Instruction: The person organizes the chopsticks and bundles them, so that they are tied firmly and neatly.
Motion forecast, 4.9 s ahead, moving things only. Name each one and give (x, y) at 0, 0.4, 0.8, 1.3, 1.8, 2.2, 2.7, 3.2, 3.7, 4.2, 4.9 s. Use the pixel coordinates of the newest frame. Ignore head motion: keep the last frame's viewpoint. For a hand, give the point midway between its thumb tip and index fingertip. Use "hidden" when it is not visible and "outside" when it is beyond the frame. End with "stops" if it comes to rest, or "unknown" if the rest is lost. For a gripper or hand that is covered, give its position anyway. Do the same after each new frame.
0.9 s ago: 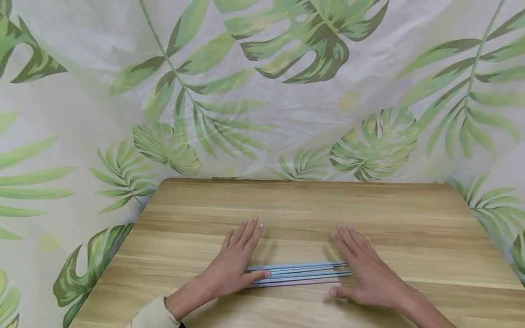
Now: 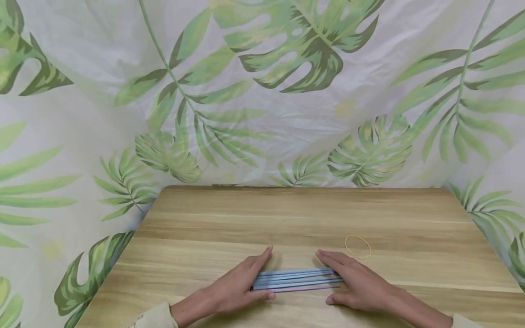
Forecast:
left hand: (264, 266) (265, 273) (266, 277) (266, 278) (266, 282) stops
right hand: (310, 273) (309, 277) (309, 283) (310, 285) (310, 284) (309, 285) (312, 284) (312, 286) stops

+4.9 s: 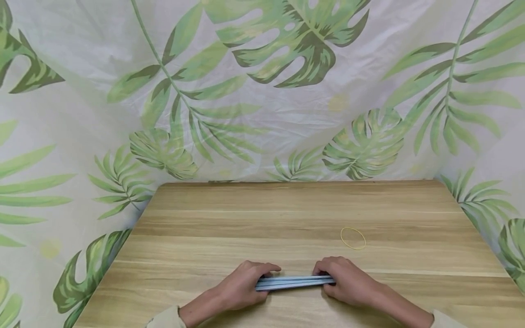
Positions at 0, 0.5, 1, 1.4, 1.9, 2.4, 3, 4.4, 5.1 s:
bundle of blue and purple chopsticks: (295, 282) (295, 281) (296, 278) (297, 270) (301, 268) (302, 259) (306, 260) (308, 249) (310, 252)
left hand: (265, 277) (265, 278) (261, 278) (262, 270) (267, 267) (265, 252) (272, 257) (271, 240) (275, 248)
right hand: (309, 281) (307, 278) (308, 278) (308, 270) (308, 267) (312, 259) (314, 263) (316, 253) (317, 256)

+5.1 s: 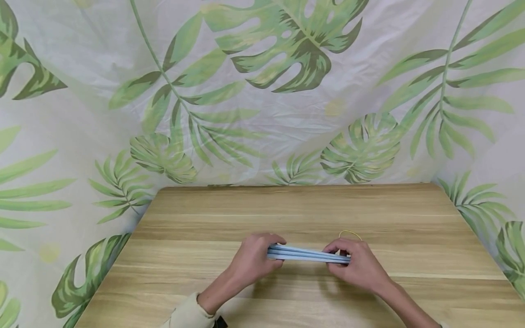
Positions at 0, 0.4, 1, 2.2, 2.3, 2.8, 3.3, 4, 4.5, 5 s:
bundle of blue and purple chopsticks: (308, 255) (309, 258) (311, 254) (308, 245) (308, 244) (310, 248) (308, 245) (304, 238) stops
right hand: (315, 259) (311, 260) (308, 257) (315, 239) (316, 236) (313, 235) (316, 231) (325, 231) (327, 239) (327, 240)

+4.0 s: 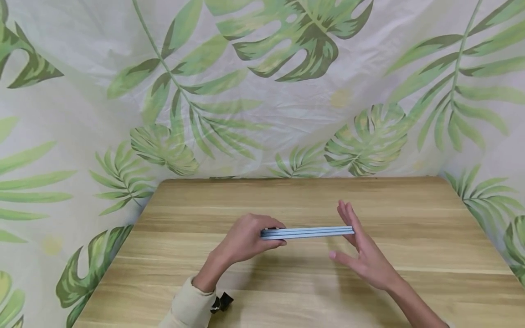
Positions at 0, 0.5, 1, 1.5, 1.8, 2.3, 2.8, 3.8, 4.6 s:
right hand: (329, 225) (332, 234) (331, 235) (338, 232) (347, 227) (346, 229) (344, 226) (342, 228) (338, 226)

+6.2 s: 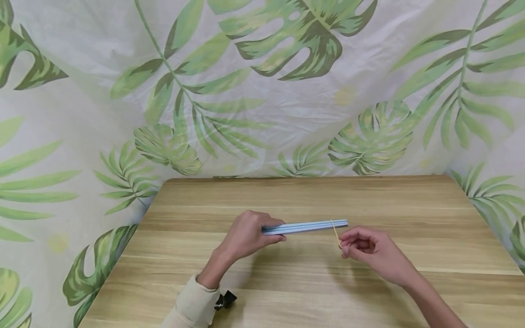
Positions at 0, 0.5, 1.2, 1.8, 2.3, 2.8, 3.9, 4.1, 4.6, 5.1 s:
right hand: (331, 244) (328, 243) (317, 246) (324, 235) (320, 233) (328, 229) (327, 232) (325, 236) (323, 240) (328, 238)

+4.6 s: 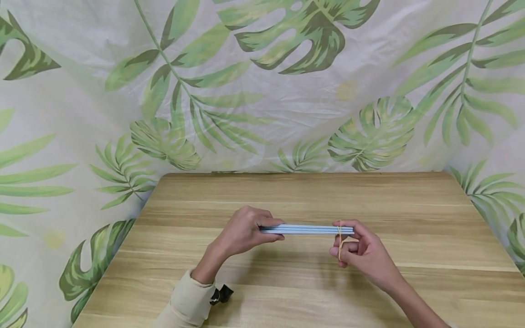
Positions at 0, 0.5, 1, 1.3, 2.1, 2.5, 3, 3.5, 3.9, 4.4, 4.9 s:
bundle of blue and purple chopsticks: (307, 230) (307, 228) (303, 218) (299, 213) (300, 214) (305, 216) (306, 220) (308, 229) (307, 229) (309, 235) (308, 234)
yellow rubber band: (340, 241) (340, 240) (337, 233) (332, 232) (337, 233) (336, 237) (344, 234) (349, 234) (348, 234) (345, 241) (341, 236)
left hand: (275, 233) (275, 231) (273, 224) (271, 221) (273, 222) (276, 223) (276, 227) (276, 236) stops
right hand: (322, 237) (327, 236) (327, 242) (322, 245) (324, 232) (320, 232) (328, 225) (329, 230) (329, 231) (330, 238) (331, 238)

